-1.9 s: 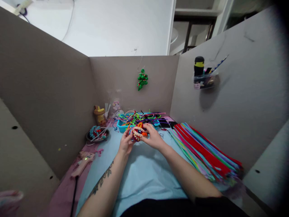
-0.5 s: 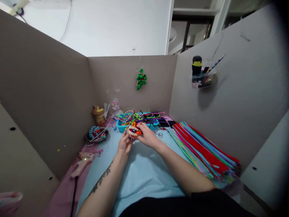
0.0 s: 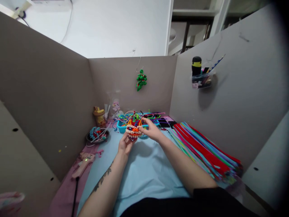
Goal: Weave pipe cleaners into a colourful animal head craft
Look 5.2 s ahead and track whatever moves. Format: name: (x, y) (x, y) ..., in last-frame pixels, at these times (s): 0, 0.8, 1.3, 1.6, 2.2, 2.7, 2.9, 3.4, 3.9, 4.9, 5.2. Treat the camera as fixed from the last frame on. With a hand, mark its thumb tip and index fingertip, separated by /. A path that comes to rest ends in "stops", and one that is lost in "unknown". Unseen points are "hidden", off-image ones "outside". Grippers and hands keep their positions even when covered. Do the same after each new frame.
left hand: (128, 132)/(130, 128) (128, 131)/(126, 127) (131, 134)/(128, 128) (132, 134)/(130, 129) (127, 133)/(126, 127) (126, 132)/(124, 126) (135, 135)/(124, 124) (131, 133)/(128, 127) (123, 130)/(135, 130) (129, 130)/(129, 127) (129, 131)/(127, 127)
right hand: (139, 128)/(140, 117) (142, 126)/(144, 118) (146, 130)/(147, 126) (146, 132)/(147, 129) (145, 134)/(144, 129) (143, 136)/(143, 127) (142, 138)/(140, 128) (139, 143)/(133, 131) (146, 131)/(145, 128) (144, 134)/(145, 136) (144, 136)/(143, 133)

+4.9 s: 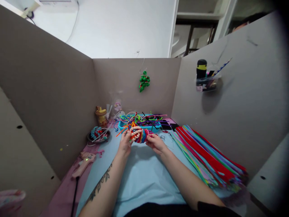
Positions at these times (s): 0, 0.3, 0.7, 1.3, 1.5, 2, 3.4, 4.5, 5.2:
colourful pipe cleaner animal head: (139, 134) (139, 133) (139, 133) (142, 131) (143, 132) (144, 144) (142, 142) (141, 142) (139, 141)
left hand: (131, 131)/(131, 129) (130, 132)/(129, 128) (129, 131)/(131, 131) (137, 142)/(138, 131) (136, 143)/(141, 134) (137, 149)/(141, 149) (139, 137)/(140, 135) (139, 140)/(138, 135) (134, 138)/(130, 136)

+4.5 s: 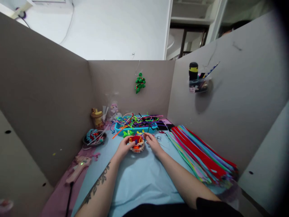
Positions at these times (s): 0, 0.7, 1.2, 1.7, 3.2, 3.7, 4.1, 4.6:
colourful pipe cleaner animal head: (137, 143) (135, 142) (134, 142) (136, 143) (138, 138) (134, 136) (136, 135) (139, 135)
left hand: (135, 142)/(134, 137) (130, 140)/(127, 138) unknown
right hand: (145, 138)/(143, 134) (141, 139)/(142, 139) (139, 141)/(140, 142) (140, 143)/(139, 142) unknown

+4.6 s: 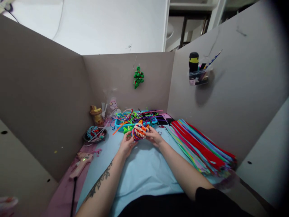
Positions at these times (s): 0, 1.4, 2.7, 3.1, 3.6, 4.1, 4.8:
colourful pipe cleaner animal head: (139, 131) (136, 136) (136, 135) (137, 135) (136, 137) stops
left hand: (135, 137)/(132, 133) (132, 140)/(128, 135) (129, 135)/(129, 136) (131, 137)/(132, 137) stops

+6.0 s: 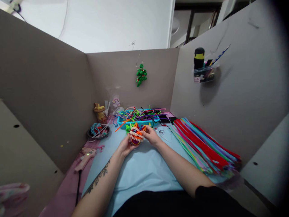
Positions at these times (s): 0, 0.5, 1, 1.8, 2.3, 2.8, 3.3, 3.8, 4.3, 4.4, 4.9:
left hand: (131, 133)/(136, 134) (131, 133)/(136, 133) (133, 134)/(135, 133) (133, 134)/(132, 131) (132, 134)/(133, 130) (133, 134)/(134, 131) (135, 141)/(130, 128) (136, 139)/(132, 129) stops
right hand: (142, 132)/(143, 130) (141, 131)/(142, 128) (141, 137)/(139, 130) (140, 134)/(139, 127) (141, 135)/(138, 130) (140, 139)/(141, 125) (138, 138)/(139, 126) (138, 138)/(139, 127) (144, 134)/(143, 126) (146, 136)/(144, 130) (144, 141)/(140, 134)

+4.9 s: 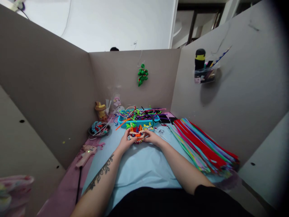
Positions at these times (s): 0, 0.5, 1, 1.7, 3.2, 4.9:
left hand: (136, 138)/(132, 128) (136, 137)/(131, 127) (136, 136)/(134, 128) (139, 144)/(131, 127) (136, 134)/(135, 130) (139, 134)/(137, 129)
right hand: (144, 140)/(140, 133) (143, 135)/(142, 135) (144, 134)/(143, 131) (140, 136)/(141, 124) (144, 132)/(147, 125) unknown

